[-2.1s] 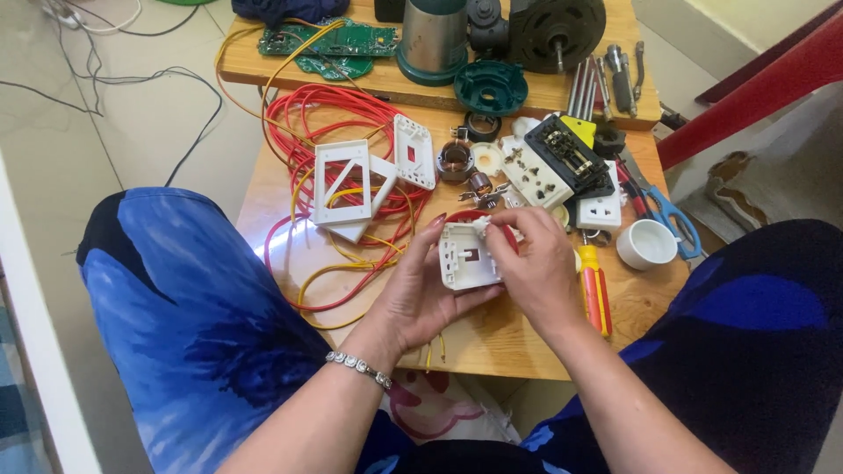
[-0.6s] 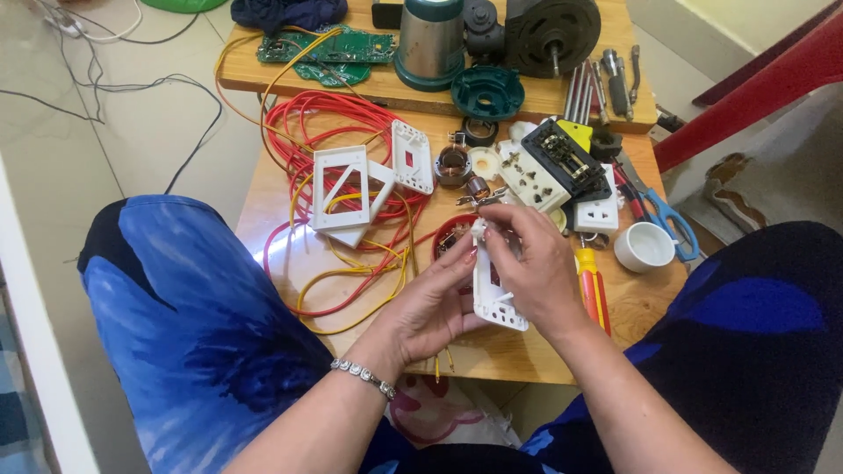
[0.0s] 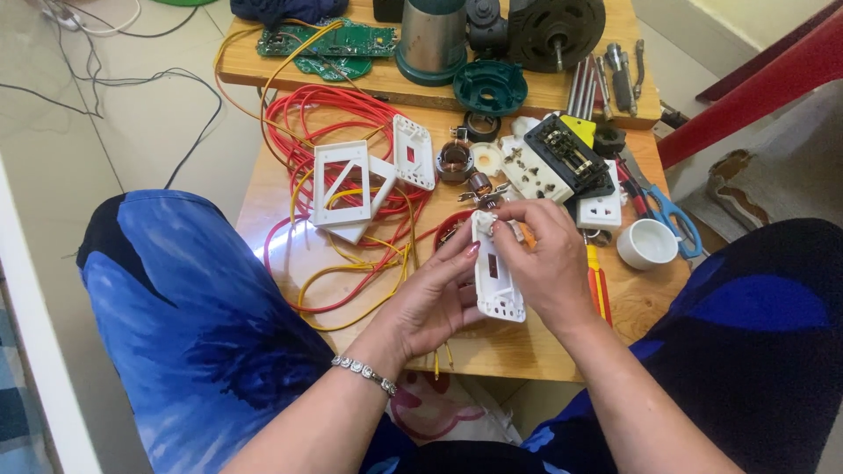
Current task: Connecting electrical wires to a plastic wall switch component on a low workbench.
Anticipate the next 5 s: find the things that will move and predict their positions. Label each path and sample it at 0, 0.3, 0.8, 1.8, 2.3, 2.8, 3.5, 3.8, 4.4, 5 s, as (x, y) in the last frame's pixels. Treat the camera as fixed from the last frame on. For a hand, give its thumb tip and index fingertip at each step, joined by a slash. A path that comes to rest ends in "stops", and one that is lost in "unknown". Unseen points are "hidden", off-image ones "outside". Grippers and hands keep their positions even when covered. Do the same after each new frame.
white plastic switch mounting plate: (495, 267) (489, 264) (488, 265) (491, 270) (491, 269) (490, 266) (484, 262) stops
right hand: (500, 227)/(494, 218) (488, 239)/(487, 218) (490, 239)/(488, 227) (491, 238)/(489, 225) (488, 237)/(486, 224) (487, 236)/(486, 222) (487, 240)/(488, 228) (490, 239)/(487, 227) (482, 245)/(478, 236) (482, 246)/(475, 236)

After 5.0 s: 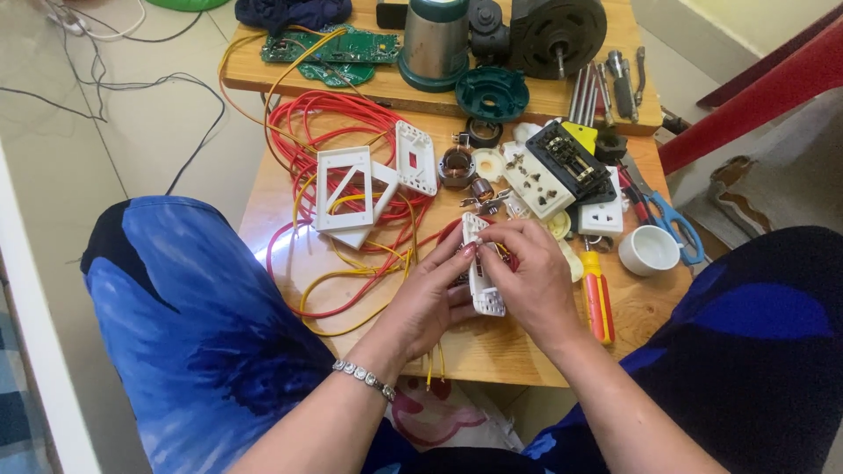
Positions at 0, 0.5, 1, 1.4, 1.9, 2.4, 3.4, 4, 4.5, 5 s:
small white plastic switch insert: hidden (483, 233) (483, 234) (485, 231) (487, 232) (484, 231) (487, 233) (488, 237) (490, 236) (506, 223)
left hand: (474, 249)/(467, 221) (479, 251)/(474, 223) (483, 252)/(472, 220) (485, 253)/(470, 223) (487, 257)/(472, 222) (483, 254)/(470, 215) (484, 252)/(473, 216) (486, 257)/(476, 219) (478, 249)/(472, 218) (443, 234)/(468, 231)
right hand: (484, 251)/(477, 241) (489, 246)/(485, 233) (491, 247)/(492, 235) (491, 244)/(493, 232) (490, 240)/(491, 225) (488, 242)/(491, 238) (497, 242)/(491, 222) (491, 248)/(493, 237) (495, 245)/(495, 238) (509, 233)/(513, 221)

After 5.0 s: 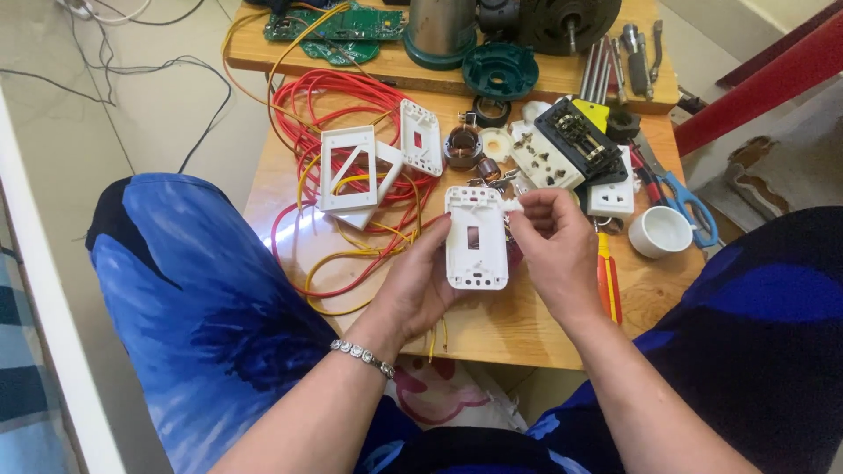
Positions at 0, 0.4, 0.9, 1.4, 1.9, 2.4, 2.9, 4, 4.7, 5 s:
small white plastic switch insert: (512, 205) (493, 219) (456, 227) (462, 226) (464, 223) (462, 228) hidden hidden (457, 217) hidden
right hand: (515, 216)/(520, 204) (499, 225)/(499, 217) (460, 234)/(460, 229) (467, 230)/(467, 225) (471, 229)/(467, 223) (471, 234)/(465, 225) (461, 227)/(452, 218) (471, 218)/(470, 213) (462, 224)/(457, 212) (465, 214)/(464, 207)

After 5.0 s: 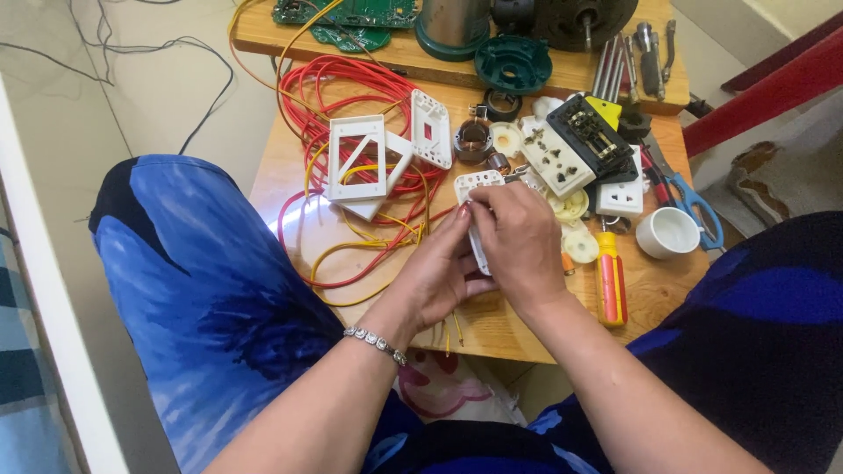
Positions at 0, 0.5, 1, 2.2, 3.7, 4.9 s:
white plastic switch mounting plate: (482, 222) (477, 219) (472, 210) (486, 223) (468, 199) (466, 206)
small white plastic switch insert: hidden hidden hidden (500, 198) (483, 215) hidden
left hand: (464, 208)/(473, 194) (446, 202)/(465, 199) (440, 190)/(454, 187) (458, 200)/(478, 211) (441, 185)/(458, 187) (440, 197)/(453, 190)
right hand: (475, 205)/(473, 198) (471, 223)/(468, 216) (468, 241)/(463, 233) (506, 203)/(505, 198) (489, 222)/(489, 215) (461, 239)/(465, 231)

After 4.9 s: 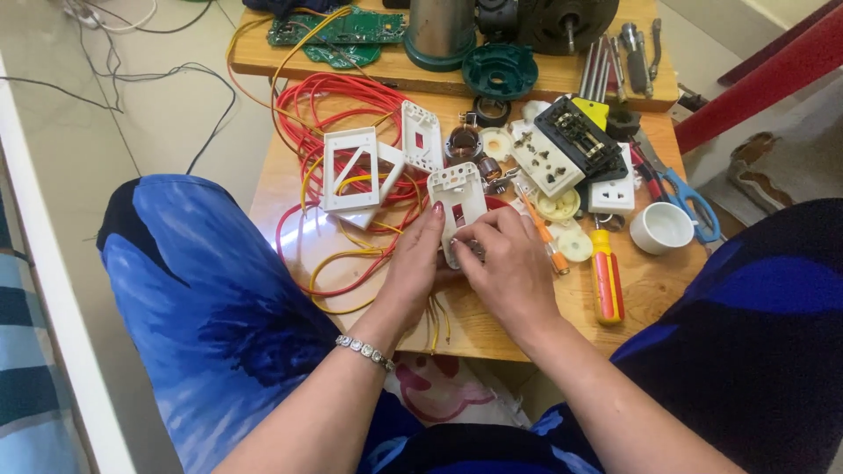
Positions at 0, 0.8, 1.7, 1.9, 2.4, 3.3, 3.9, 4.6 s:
white plastic switch mounting plate: (461, 215) (458, 211) (441, 196) (442, 198) (446, 200) (461, 234) (470, 252) (480, 220)
small white plastic switch insert: hidden hidden hidden (486, 212) (490, 209) (495, 200) (489, 209) (527, 194)
left hand: (434, 207)/(448, 200) (435, 199)/(448, 197) (414, 190)/(425, 185) (415, 194)/(430, 189) (417, 191)/(434, 189) (440, 211)/(441, 195) (456, 225)/(468, 212) (444, 204)/(490, 239)
right hand: (457, 247)/(461, 239) (473, 234)/(473, 226) (453, 245)/(454, 238) (487, 221)/(488, 219) (492, 222)/(494, 217) (498, 211)/(500, 191) (498, 218)/(491, 202) (525, 196)/(528, 178)

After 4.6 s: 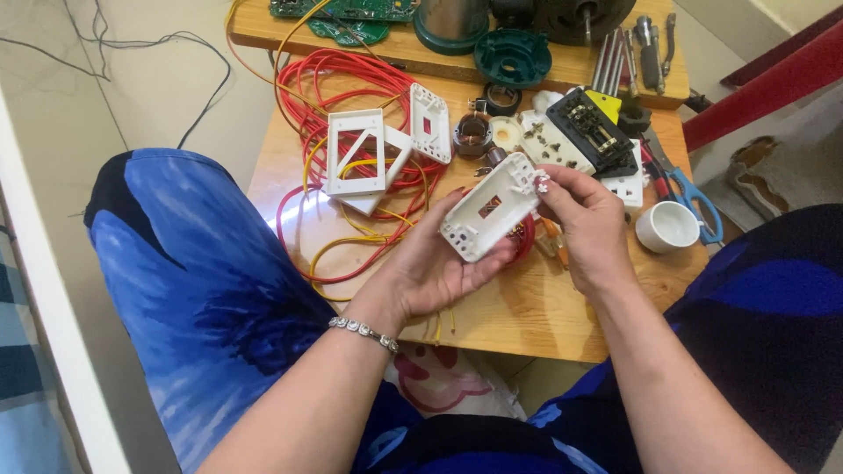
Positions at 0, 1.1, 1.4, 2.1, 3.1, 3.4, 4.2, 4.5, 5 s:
white plastic switch mounting plate: (491, 207) (485, 225) (483, 224) (490, 225) (479, 215) (480, 218) (481, 214) (482, 217) (479, 210)
small white plastic switch insert: (540, 182) (507, 186) (507, 185) (505, 171) (507, 186) (500, 180) (511, 184) (502, 180) (513, 173)
left hand: (456, 188)/(499, 227) (493, 245)/(478, 190) (494, 244)/(483, 188) (497, 247)/(488, 192) (484, 229)/(466, 182) (492, 235)/(474, 184) (479, 229)/(460, 181) (487, 232)/(470, 182) (480, 223)/(457, 182)
right hand: (539, 184)/(541, 165) (515, 191)/(511, 183) (517, 191)/(513, 186) (514, 180)/(509, 171) (516, 189)/(510, 182) (505, 191)/(504, 175) (526, 195)/(516, 179) (513, 191)/(506, 178) (526, 185)/(519, 173)

